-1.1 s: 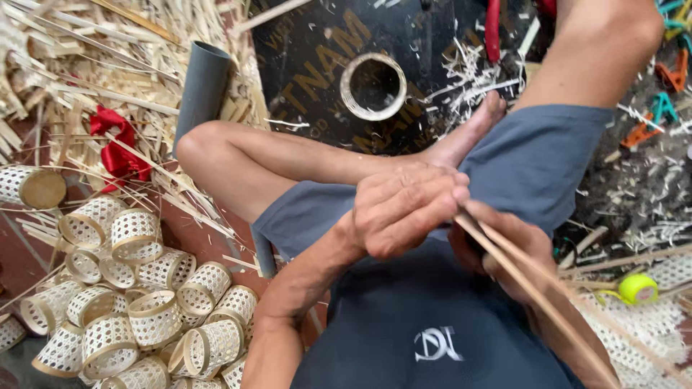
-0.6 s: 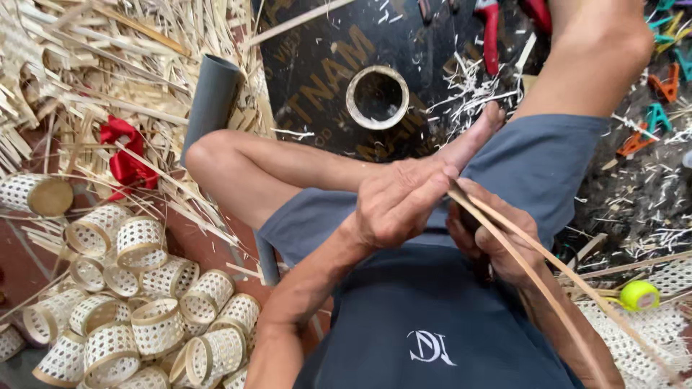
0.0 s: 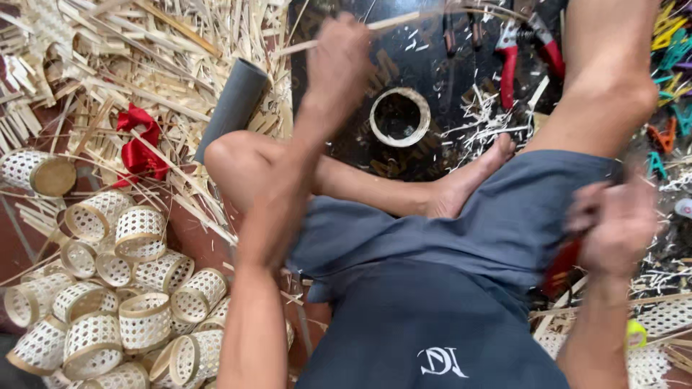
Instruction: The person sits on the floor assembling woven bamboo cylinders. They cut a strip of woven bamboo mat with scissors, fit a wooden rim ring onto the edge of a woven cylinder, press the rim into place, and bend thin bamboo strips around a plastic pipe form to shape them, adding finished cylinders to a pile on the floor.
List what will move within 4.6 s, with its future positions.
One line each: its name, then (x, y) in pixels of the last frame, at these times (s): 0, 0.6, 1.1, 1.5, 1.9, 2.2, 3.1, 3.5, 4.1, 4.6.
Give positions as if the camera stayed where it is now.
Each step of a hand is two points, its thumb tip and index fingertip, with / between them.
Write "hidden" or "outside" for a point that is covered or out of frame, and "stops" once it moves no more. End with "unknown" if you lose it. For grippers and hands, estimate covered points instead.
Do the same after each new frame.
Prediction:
woven bamboo cylinder: (399, 117) (399, 117) (399, 117) (401, 142) (401, 158) (410, 155) (411, 149) (414, 157) stops
thin bamboo strip: hidden hidden (487, 171) (539, 184) (519, 180) (510, 182) (410, 134) (413, 144) hidden hidden
thin bamboo strip: (454, 10) (358, 60) (358, 60) (358, 60) hidden hidden hidden hidden hidden hidden
knife with reddish-brown handle: (562, 265) (554, 280) hidden hidden hidden hidden hidden hidden hidden hidden
left hand: (367, 44)/(368, 48) (387, 161)/(392, 153) (377, 152)/(370, 141) (387, 119)/(389, 112) (395, 139)/(392, 131) (399, 142)/(400, 128) (404, 215)/(409, 201) (402, 216)/(410, 197) (411, 199)/(415, 188) (408, 196)/(413, 186)
right hand: (602, 190)/(615, 162) (616, 181)/(603, 175) (589, 141)/(593, 126) (642, 173)/(623, 184) (615, 173)/(612, 190) (618, 169)/(603, 179) (472, 213)/(448, 197) (452, 211)/(440, 192) (441, 208)/(433, 191) (440, 206)/(433, 189)

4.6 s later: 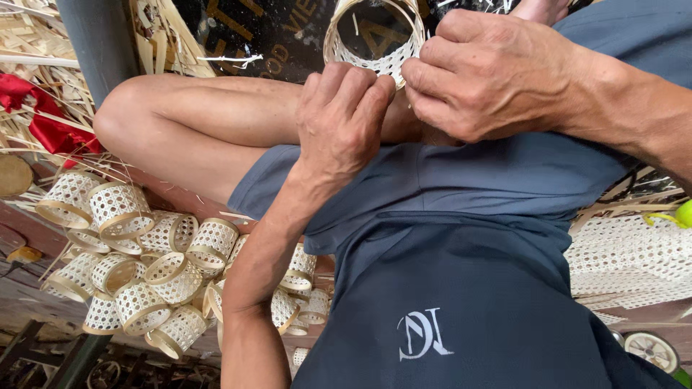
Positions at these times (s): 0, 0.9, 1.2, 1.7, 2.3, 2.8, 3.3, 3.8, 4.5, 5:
woven bamboo cylinder: (374, 32) (384, 21) (383, 20) (382, 28) (392, 14) (387, 25) (380, 37) (377, 14) outside outside
thin bamboo strip: hidden outside outside (336, 22) outside (344, 16) (333, 23) outside outside outside
left hand: (387, 96)/(391, 79) (383, 94)/(387, 71) (381, 101)/(384, 69) (379, 99)/(384, 63) (381, 106)/(384, 66) (381, 98)/(383, 62) (373, 89)/(378, 68) (379, 92)/(385, 62) (372, 96)/(379, 77) (379, 91)/(385, 61)
right hand: (440, 102)/(423, 76) (481, 81)/(434, 64) (462, 87)/(424, 64) (467, 93)/(435, 72) (478, 101)/(438, 66) (456, 96)/(429, 78) (440, 108)/(416, 84) (428, 98)/(404, 68) (382, 62)/(387, 53) (447, 73)/(439, 46)

